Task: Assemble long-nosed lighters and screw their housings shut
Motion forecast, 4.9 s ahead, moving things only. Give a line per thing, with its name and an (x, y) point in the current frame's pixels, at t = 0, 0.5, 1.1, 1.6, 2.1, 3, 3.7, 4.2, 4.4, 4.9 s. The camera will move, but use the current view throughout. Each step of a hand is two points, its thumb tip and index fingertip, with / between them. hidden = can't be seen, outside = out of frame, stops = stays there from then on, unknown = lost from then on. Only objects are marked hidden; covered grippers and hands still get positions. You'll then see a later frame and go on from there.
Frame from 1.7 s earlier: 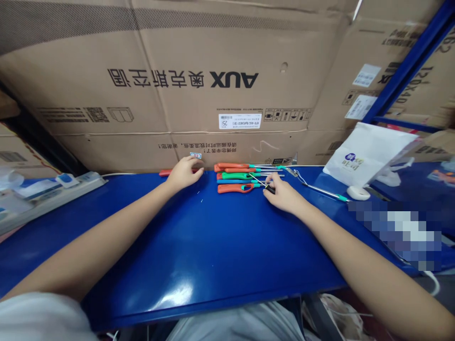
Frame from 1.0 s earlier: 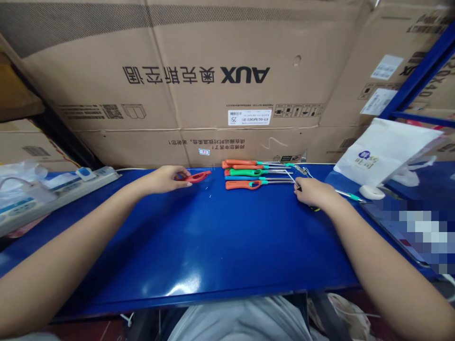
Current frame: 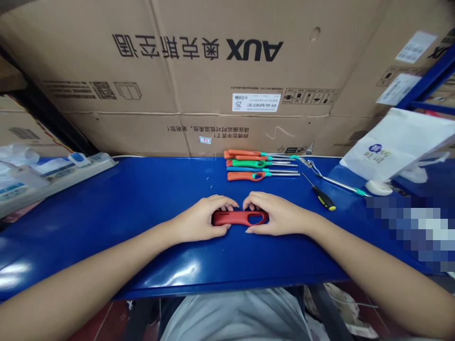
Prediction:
red lighter housing half: (240, 218) (241, 215) (240, 214) (243, 233) (242, 228) (235, 220) stops
metal lighter nozzle with teal tip and wired igniter: (341, 185) (341, 185) (341, 185) (341, 185) (341, 185) (341, 185) (307, 181) (276, 177) (256, 199) (251, 209)
left hand: (225, 226)/(239, 210) (228, 225)/(238, 204) (232, 222)/(238, 197) (233, 218)/(237, 197) (233, 218)/(241, 208) (231, 216)/(238, 212) (229, 227)/(244, 214) (229, 210)/(240, 197) (231, 207)/(235, 190) (232, 211)/(242, 201)
right hand: (248, 234)/(246, 213) (252, 227)/(251, 212) (254, 199)/(249, 200) (256, 220)/(252, 224) (257, 216)/(256, 214) (281, 180)/(277, 179) unknown

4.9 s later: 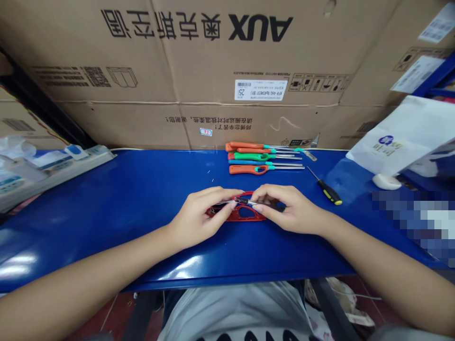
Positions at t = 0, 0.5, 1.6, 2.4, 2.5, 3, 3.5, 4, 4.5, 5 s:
left hand: (235, 205)/(245, 195) (235, 208)/(246, 195) (235, 209)/(245, 201) (237, 208)/(245, 203) (237, 208)/(245, 203) (238, 207)/(244, 202) (237, 207)/(244, 200) (237, 210)/(245, 203) (233, 207)/(246, 199) (235, 201)/(235, 204)
right hand: (255, 209)/(252, 206) (256, 205)/(251, 204) (256, 210)/(253, 209) (257, 207)/(253, 204) (257, 208)/(252, 204) (258, 206)/(251, 203) (260, 204)/(254, 202) (260, 208)/(254, 204) (261, 206)/(255, 203) (263, 202)/(257, 198)

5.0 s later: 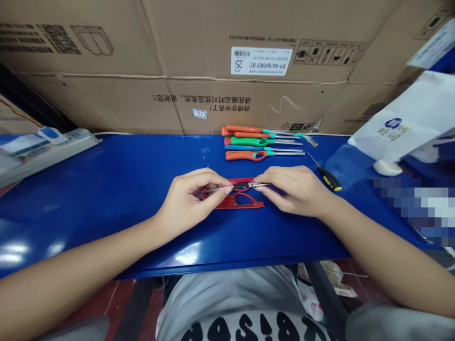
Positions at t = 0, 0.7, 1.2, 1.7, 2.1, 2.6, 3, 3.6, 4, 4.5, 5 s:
metal lighter nozzle with teal tip and wired igniter: (257, 185) (256, 188) (250, 194) (250, 193) (250, 192) (251, 190) (252, 191) (249, 191) (246, 195) (247, 200) (250, 201)
left hand: (230, 188)/(231, 191) (231, 192)/(233, 193) (237, 197)/(237, 199) (237, 196)/(234, 198) (236, 196)/(237, 195) (230, 192)/(232, 195) (230, 193)/(231, 195) (231, 197)/(236, 194) (236, 207)/(242, 200) (236, 205)/(242, 199) (237, 208)/(243, 205)
right hand: (261, 189)/(255, 185) (256, 194)/(247, 186) (254, 198)/(246, 194) (254, 198)/(245, 195) (255, 197)/(245, 194) (256, 196)/(245, 193) (260, 194)/(250, 192) (256, 195)/(247, 191) (251, 200)/(240, 192) (251, 206)/(245, 205) (251, 206)/(245, 205)

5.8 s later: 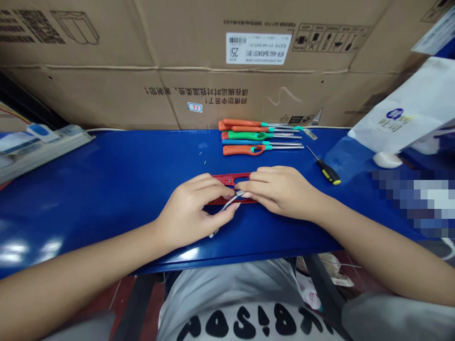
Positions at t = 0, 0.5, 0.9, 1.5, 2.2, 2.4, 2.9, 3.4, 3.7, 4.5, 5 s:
metal lighter nozzle with teal tip and wired igniter: (240, 194) (244, 196) (244, 197) (263, 186) (266, 187) (266, 186) (268, 186) (265, 194) (265, 195) (258, 196) (256, 196)
left hand: (236, 204)/(238, 200) (235, 203)/(242, 206) (236, 206)/(241, 206) (227, 199)/(237, 186) (224, 196)/(230, 190) (224, 195)/(232, 189) (229, 193)/(232, 189) (224, 195)/(231, 193) (225, 193)/(232, 192) (227, 194)/(228, 194) (228, 194)/(228, 194)
right hand: (247, 194)/(239, 190) (248, 193)/(251, 196) (247, 194)/(251, 199) (255, 191)/(269, 195) (257, 193)/(278, 193) (260, 191)/(281, 192) (262, 192)/(282, 193) (263, 201)/(275, 199) (262, 200)/(276, 203) (259, 196)/(267, 196) (261, 193)/(266, 200)

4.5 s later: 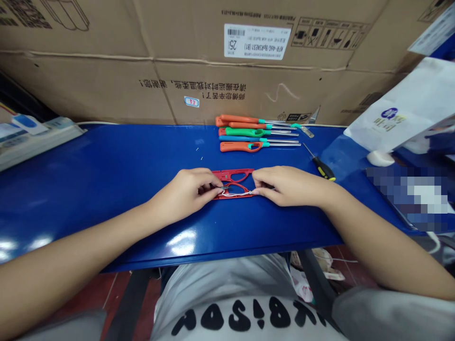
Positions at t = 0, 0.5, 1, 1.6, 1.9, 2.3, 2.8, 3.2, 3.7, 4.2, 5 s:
metal lighter nozzle with teal tip and wired igniter: (254, 192) (252, 192) (253, 191) (248, 191) (254, 192) (247, 192) (246, 194) (241, 192) (237, 195) (237, 198) (239, 200)
left hand: (223, 189)/(224, 190) (224, 189)/(224, 190) (222, 189)/(223, 191) (222, 188)/(222, 190) (223, 188)/(223, 191) (222, 190)/(224, 191) (222, 189)/(225, 191) (224, 193)/(233, 194) (223, 193)/(234, 180) (223, 193)/(233, 181) (223, 197)/(231, 183)
right hand: (254, 193)/(263, 193) (257, 190)/(262, 196) (253, 191)/(255, 192) (255, 193)/(244, 193) (251, 199)/(246, 196) (246, 195)/(246, 196) (249, 198)/(245, 202) (237, 194)/(232, 189) (239, 194)/(229, 194) (240, 197)/(231, 197) (244, 197)/(230, 199)

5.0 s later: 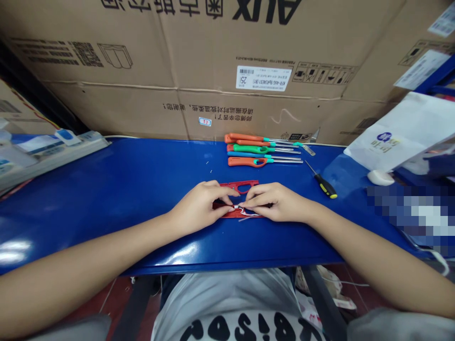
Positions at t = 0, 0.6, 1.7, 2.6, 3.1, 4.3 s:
metal lighter nozzle with teal tip and wired igniter: (246, 211) (245, 212) (246, 210) (245, 214) (263, 213) (263, 213)
left hand: (231, 207)/(239, 195) (232, 208)/(239, 197) (234, 208)/(240, 200) (233, 209)/(240, 201) (235, 209)/(242, 202) (235, 214)/(249, 209)
right hand: (251, 209)/(238, 210) (251, 208)/(239, 210) (248, 208)/(241, 207) (251, 211)/(240, 213) (256, 197)/(250, 198) (302, 146)/(297, 144)

